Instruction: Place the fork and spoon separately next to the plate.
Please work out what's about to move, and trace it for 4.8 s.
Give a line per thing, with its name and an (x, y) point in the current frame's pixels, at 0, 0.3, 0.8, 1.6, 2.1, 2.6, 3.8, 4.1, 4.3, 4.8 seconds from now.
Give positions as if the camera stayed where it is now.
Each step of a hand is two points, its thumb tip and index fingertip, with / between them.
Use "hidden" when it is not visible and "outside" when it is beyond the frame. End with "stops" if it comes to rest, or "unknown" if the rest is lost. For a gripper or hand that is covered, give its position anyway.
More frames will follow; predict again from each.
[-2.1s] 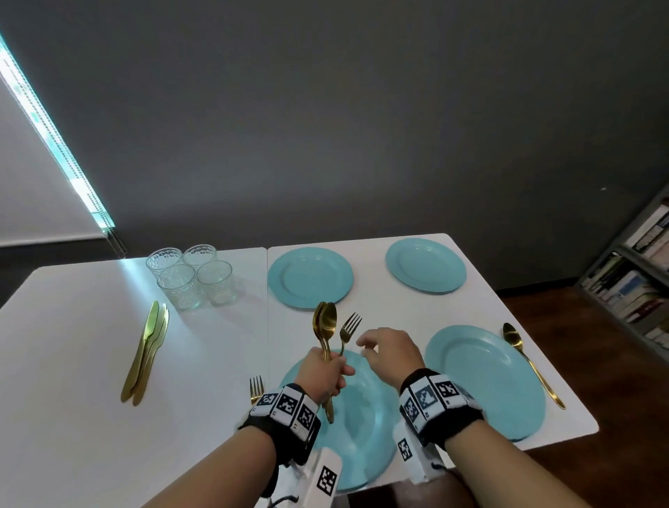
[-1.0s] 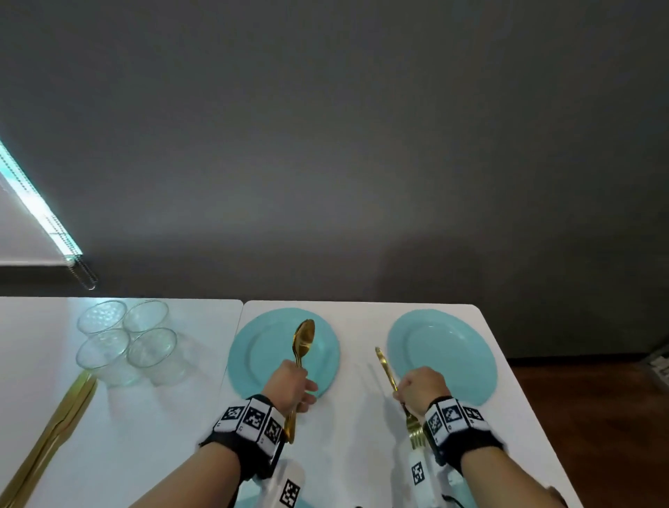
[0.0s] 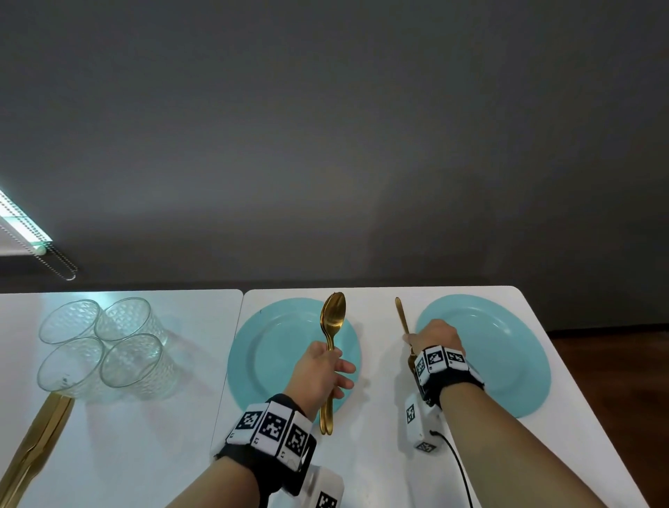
gold spoon: (330, 351) (336, 348) (367, 358) (546, 344) (529, 328) stops
gold spoon: (328, 351) (332, 348) (369, 358) (387, 342) (382, 343) (382, 356) outside (376, 390) (388, 380) (369, 347)
gold fork: hidden hidden (373, 353) (388, 343) (382, 344) (385, 356) (242, 500) (246, 396) (248, 376) (257, 352)
left hand: (334, 348)/(340, 349) (332, 350)/(341, 345) (371, 364)/(393, 381) (387, 339)/(394, 344) (383, 340)/(390, 345) (383, 360)/(390, 354) outside/(251, 465) (220, 418)/(241, 385) (226, 391)/(245, 371) (240, 365)/(254, 353)
right hand: (405, 333)/(423, 340) (390, 318)/(398, 321) (391, 380)/(390, 383) (542, 357)/(563, 362) (541, 337)/(543, 342) (575, 348)/(561, 342) (259, 485)/(262, 475) (376, 382)/(390, 381) (389, 381)/(403, 383) (362, 341)/(382, 349)

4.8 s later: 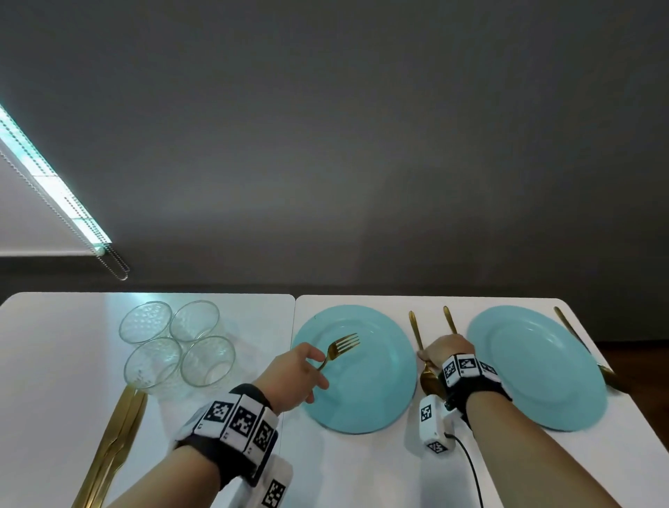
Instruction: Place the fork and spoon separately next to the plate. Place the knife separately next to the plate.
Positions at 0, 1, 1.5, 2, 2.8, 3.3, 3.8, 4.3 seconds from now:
gold fork: (327, 358) (320, 432) (268, 472) (296, 382) (295, 347) (299, 339) stops
gold knife: (113, 445) (113, 445) (113, 445) (113, 445) (113, 445) (113, 445) (99, 466) (101, 451)
left hand: (313, 370)/(325, 359) (278, 471)/(279, 449) (157, 469)/(167, 421) (139, 349)/(147, 342) (155, 347)/(160, 345) (80, 401)/(82, 387) (104, 497)/(77, 469) (77, 506)/(83, 497)
right hand: (416, 349)/(435, 358) (292, 457)/(292, 434) (181, 502)/(192, 487) (269, 388)/(269, 396) (279, 351)/(274, 356) (264, 368)/(268, 375) (159, 498)/(193, 484) outside

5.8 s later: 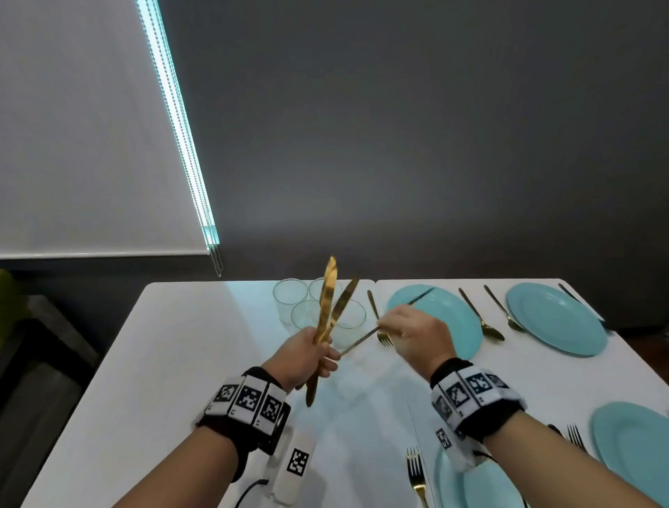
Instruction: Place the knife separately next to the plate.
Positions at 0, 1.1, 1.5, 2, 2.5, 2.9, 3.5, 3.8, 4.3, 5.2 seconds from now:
gold knife: (387, 322) (359, 318) (364, 313) (371, 317) stops
gold knife: (334, 319) (298, 300) (301, 297) (309, 299) (310, 306) (343, 325) (435, 341) (453, 331) (503, 328) (478, 314)
gold knife: (323, 323) (298, 285) (301, 281) (309, 284) (310, 292) (332, 319) (434, 336) (468, 312) (447, 301) (435, 295)
gold knife: (323, 323) (298, 285) (301, 281) (309, 284) (310, 292) (332, 319) (434, 336) (468, 312) (447, 301) (435, 295)
left hand: (325, 343)/(333, 343) (301, 301)/(308, 299) (304, 294)/(310, 294) (313, 296)/(318, 296) (313, 305)/(319, 306) (346, 332)/(348, 338) (431, 348)/(452, 364) (465, 319)/(474, 326) (448, 301)/(453, 308) (434, 294)/(442, 301)
right hand: (379, 332)/(375, 329) (362, 309)/(362, 288) (366, 305)/(368, 308) (366, 309)/(374, 316) (382, 309)/(385, 311) (380, 312)/(375, 301) (446, 355)/(443, 357) (495, 345)/(494, 341) (522, 327)/(527, 330) (493, 308)/(497, 310)

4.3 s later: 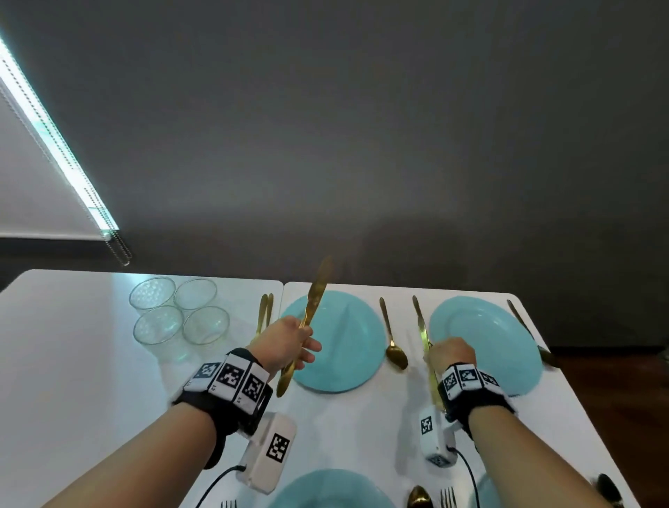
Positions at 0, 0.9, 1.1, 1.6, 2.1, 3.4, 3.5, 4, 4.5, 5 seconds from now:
gold knife: (426, 348) (410, 326) (410, 319) (411, 317) (416, 332) stops
gold knife: (306, 323) (302, 307) (301, 312) (300, 321) (322, 379) outside outside outside outside outside
gold knife: (306, 323) (299, 313) (298, 318) (297, 326) (318, 348) (340, 495) (337, 493) (334, 488) (330, 492) (329, 496)
left hand: (307, 323)/(314, 331) (299, 312)/(305, 321) (298, 317)/(304, 326) (297, 327)/(302, 336) (329, 361)/(334, 369) outside outside outside outside outside
right hand: (429, 355)/(438, 357) (413, 325)/(419, 328) (416, 322)/(421, 324) (413, 320)/(421, 323) (389, 368)/(392, 373) outside outside outside outside outside

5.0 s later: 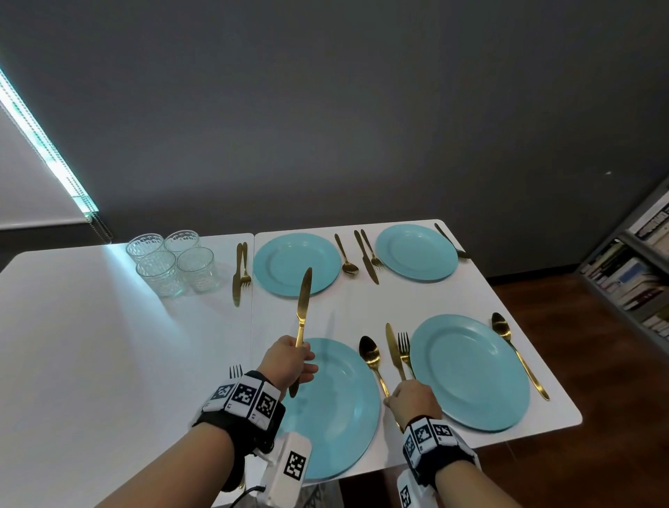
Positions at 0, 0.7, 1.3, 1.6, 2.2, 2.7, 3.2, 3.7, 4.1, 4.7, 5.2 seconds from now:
gold knife: (398, 362) (405, 378) (405, 378) (405, 378) (405, 378) (395, 370) (395, 369) (401, 369) (411, 371) stops
gold knife: (301, 328) (315, 326) (324, 328) (326, 328) (315, 328) (304, 323) (271, 323) (277, 324) (256, 321) (231, 376) (246, 411)
left hand: (306, 342)/(308, 348) (321, 340)/(323, 345) (333, 342)/(334, 347) (333, 343)/(334, 347) (322, 343)/(324, 347) (302, 338)/(304, 345) (261, 337)/(264, 341) (266, 339)/(267, 345) (234, 340)/(241, 343) (173, 378)/(187, 383) (152, 375)/(144, 390)
right hand: (386, 395)/(394, 399) (440, 391)/(438, 384) (455, 407)/(455, 400) (440, 393)/(436, 389) (420, 396)/(413, 396) (416, 391)/(416, 394) (419, 392)/(422, 397) (418, 392)/(424, 397) (279, 355)/(283, 362) (193, 416)/(189, 414) (221, 441)/(231, 440)

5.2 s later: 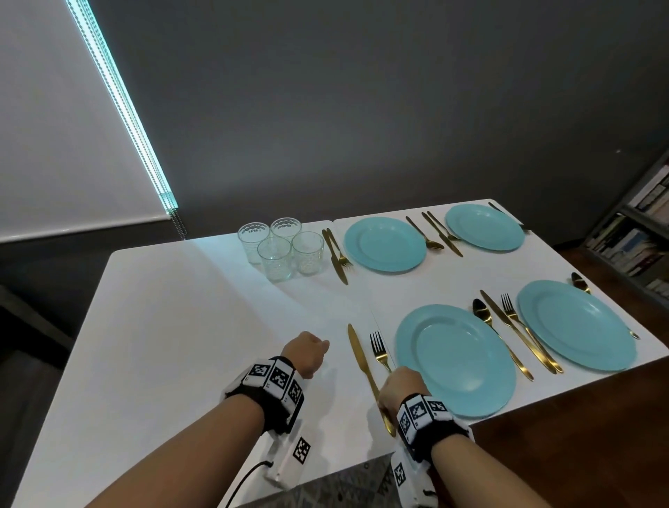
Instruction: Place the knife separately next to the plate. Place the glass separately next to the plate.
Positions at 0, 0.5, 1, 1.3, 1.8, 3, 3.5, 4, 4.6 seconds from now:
clear textured glass: (276, 258) (276, 258) (276, 258) (276, 258) (276, 258) (275, 275) (346, 276) (426, 243) (437, 238)
clear textured glass: (307, 252) (307, 252) (307, 252) (307, 252) (307, 252) (329, 255) (446, 266) (531, 249) (533, 247)
left hand: (327, 340)/(324, 354) (323, 347)/(318, 356) (315, 349)/(309, 360) (309, 337)/(306, 347) (274, 272)/(246, 272) (293, 280)/(266, 271) (360, 282)/(332, 261) (438, 246)/(409, 232) (450, 239)/(420, 227)
right hand: (386, 396)/(390, 395) (397, 397)/(402, 398) (401, 400)/(405, 402) (390, 366)/(398, 367) (294, 274)/(322, 260) (311, 262)/(335, 250) (431, 274)/(453, 255) (516, 254)/(535, 244) (521, 251)/(542, 243)

